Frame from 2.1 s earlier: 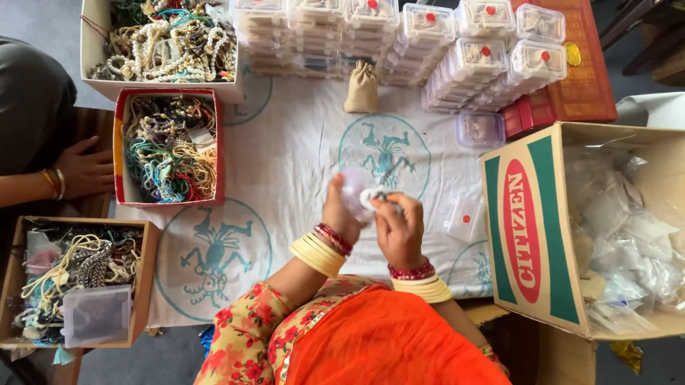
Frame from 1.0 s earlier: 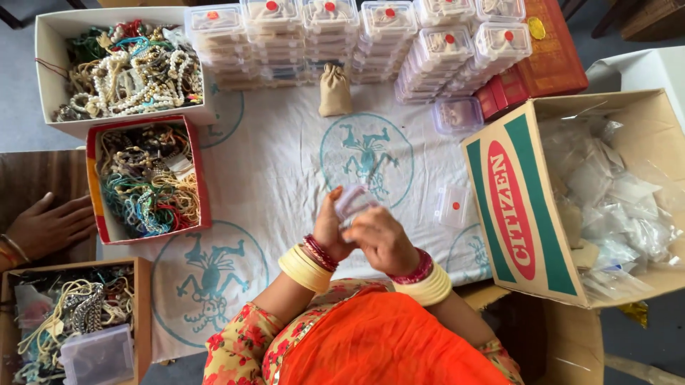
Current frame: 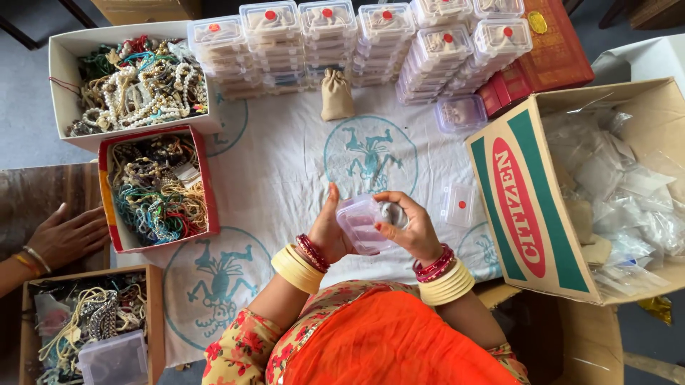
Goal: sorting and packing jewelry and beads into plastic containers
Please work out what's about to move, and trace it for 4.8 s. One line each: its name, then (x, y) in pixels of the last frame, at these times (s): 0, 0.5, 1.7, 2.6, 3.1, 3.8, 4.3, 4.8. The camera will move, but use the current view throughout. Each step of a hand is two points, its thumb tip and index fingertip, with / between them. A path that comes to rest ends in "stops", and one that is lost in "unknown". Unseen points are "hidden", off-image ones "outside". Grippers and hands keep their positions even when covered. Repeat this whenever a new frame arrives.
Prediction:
small clear plastic container: (362, 224) (346, 205) (363, 223) (332, 203) (329, 202) (350, 222) (350, 230) (341, 227)
white wiping cloth: (391, 213) (357, 226) (377, 196) (350, 233) (334, 233) (367, 204) (358, 214) (347, 221)
left hand: (329, 184)/(372, 198) (316, 187)/(354, 181) (348, 199)/(373, 202) (291, 189)/(337, 174) (296, 188)/(337, 179) (330, 193)/(358, 193) (333, 198)/(359, 208) (324, 198)/(353, 203)
right hand: (375, 230)/(374, 201) (355, 250)/(353, 234) (375, 199)/(374, 188) (354, 235)/(349, 226) (339, 245)/(339, 240) (357, 209)/(361, 201) (355, 223)/(356, 215) (345, 228)/(346, 222)

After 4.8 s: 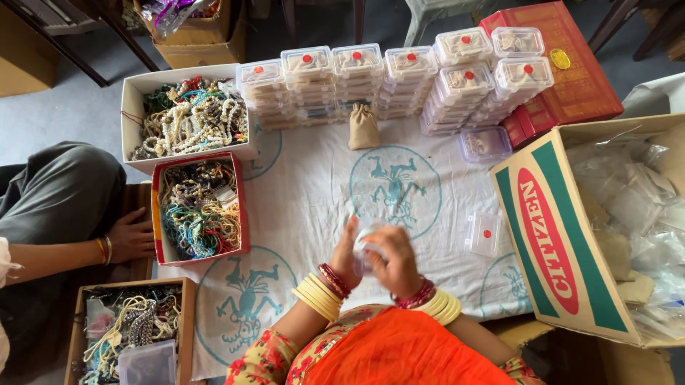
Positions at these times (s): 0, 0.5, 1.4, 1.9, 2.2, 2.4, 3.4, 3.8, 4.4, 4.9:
small clear plastic container: (364, 248) (360, 234) (384, 240) (396, 209) (389, 226) (378, 237) (358, 227) (337, 233) (364, 238) (357, 244)
white wiping cloth: (369, 240) (364, 260) (398, 235) (416, 220) (411, 225) (389, 237) (378, 116) (345, 255) (373, 259) (359, 261)
left hand: (349, 219)/(376, 225) (336, 217)/(370, 224) (337, 57)/(326, 29) (393, 217)/(385, 195) (382, 226)/(371, 196) (373, 237)/(368, 221) (353, 220)/(352, 208) (321, 211)/(344, 203) (353, 216)/(362, 209) (349, 225)/(355, 218)
right hand: (367, 247)/(369, 241) (366, 259)/(365, 251) (381, 243)/(394, 216) (405, 229)/(411, 202) (403, 238)/(396, 210) (389, 250)/(383, 231) (375, 123)/(391, 38) (352, 253)/(341, 248) (363, 257)/(361, 253) (364, 263)/(359, 254)

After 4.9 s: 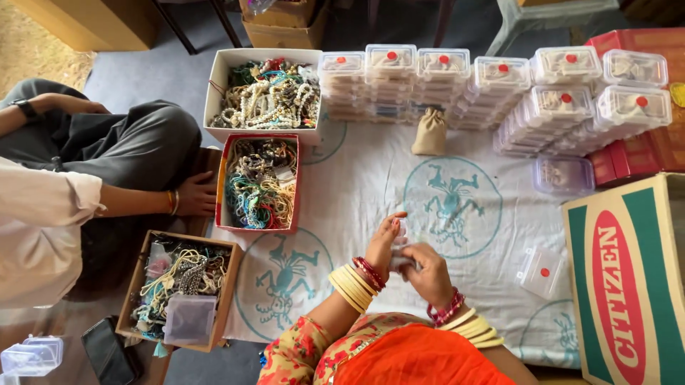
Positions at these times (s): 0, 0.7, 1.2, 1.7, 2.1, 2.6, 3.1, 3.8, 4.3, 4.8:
small clear plastic container: (399, 244) (395, 247) (386, 235) (378, 224) (372, 216) (391, 241) stops
white wiping cloth: (400, 260) (403, 259) (402, 279) (402, 296) (452, 277) (465, 244) stops
beige drawstring pouch: (429, 134) (429, 134) (429, 134) (429, 134) (429, 134) (429, 134) (429, 134) (409, 136) (400, 149) (426, 158)
left hand: (396, 223)/(402, 217) (397, 222)/(401, 212) (418, 241)/(415, 223) (424, 258)/(427, 240) (381, 222)/(368, 205) (398, 250)/(377, 224) (391, 260)/(385, 243) (391, 257)/(382, 247) (392, 257)/(381, 239) (388, 255)/(380, 235)
right hand: (404, 264)/(400, 253) (399, 261)/(395, 254) (399, 265)/(399, 259) (404, 285)/(404, 288) (451, 274)/(445, 267) (408, 267)/(407, 241) (408, 242)/(410, 241) (415, 145)/(433, 132) (416, 168)/(418, 134) (423, 179)/(438, 166)

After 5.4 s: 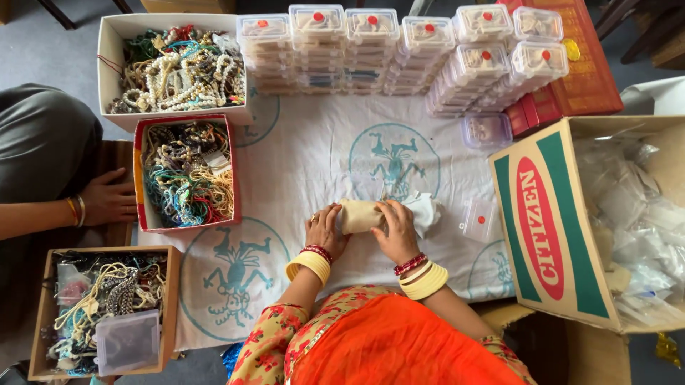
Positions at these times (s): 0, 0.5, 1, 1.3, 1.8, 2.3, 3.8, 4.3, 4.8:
beige drawstring pouch: (361, 216) (363, 220) (369, 211) (365, 211) (364, 212) (361, 215) (377, 227) (364, 219) (367, 221)
left hand: (350, 236)/(337, 205) (359, 239)/(349, 209) (361, 241)/(341, 209) (362, 235)/(348, 221) (360, 234)/(348, 228) (356, 233)/(352, 224) (356, 239)/(344, 225) (358, 244)/(345, 210) (360, 243)/(353, 216)
right hand: (371, 232)/(377, 203) (371, 227)/(383, 211) (384, 217)/(380, 211) (369, 226)/(372, 217) (370, 230)/(383, 201) (360, 240)/(365, 201) (395, 224)/(376, 210) (383, 217)/(366, 211) (367, 228)/(373, 209)

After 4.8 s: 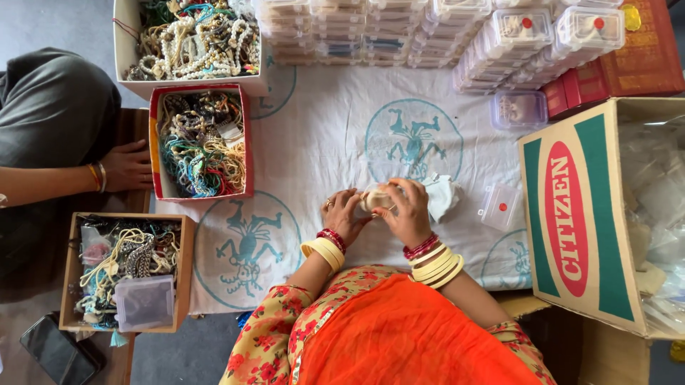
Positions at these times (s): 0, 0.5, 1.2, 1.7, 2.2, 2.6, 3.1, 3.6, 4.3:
beige drawstring pouch: (376, 200) (384, 206) (380, 215) (377, 208) (374, 206) (373, 205) (377, 204) (376, 202) (371, 208)
left hand: (369, 222)/(364, 194) (375, 215)/(372, 202) (373, 224)/(374, 217) (369, 217)/(370, 214) (372, 216)/(364, 210) (370, 212)/(356, 185) (371, 213)/(363, 199) (377, 211)/(358, 186) (370, 209)/(358, 192)
right hand: (375, 207)/(382, 188) (392, 215)/(396, 195) (392, 220)/(392, 215) (385, 220)/(387, 210) (379, 212)/(385, 201) (380, 209)/(387, 197) (382, 210)/(386, 198) (385, 205)/(387, 195) (380, 204)/(382, 197)

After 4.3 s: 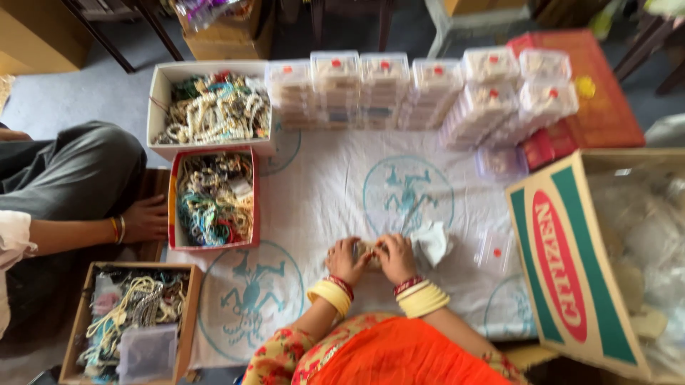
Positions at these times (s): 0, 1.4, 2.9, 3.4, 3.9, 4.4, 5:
left hand: (368, 252)/(356, 236) (371, 255)/(367, 229) (366, 245)/(365, 239) (365, 251)/(359, 233) (357, 250)/(357, 229) (355, 269)/(362, 251) (362, 248)/(363, 235)
right hand: (376, 248)/(379, 240) (384, 259)/(380, 245) (379, 257)/(375, 238) (380, 247)/(389, 223) (380, 267)/(379, 248) (383, 271)/(374, 257) (382, 260)/(378, 239)

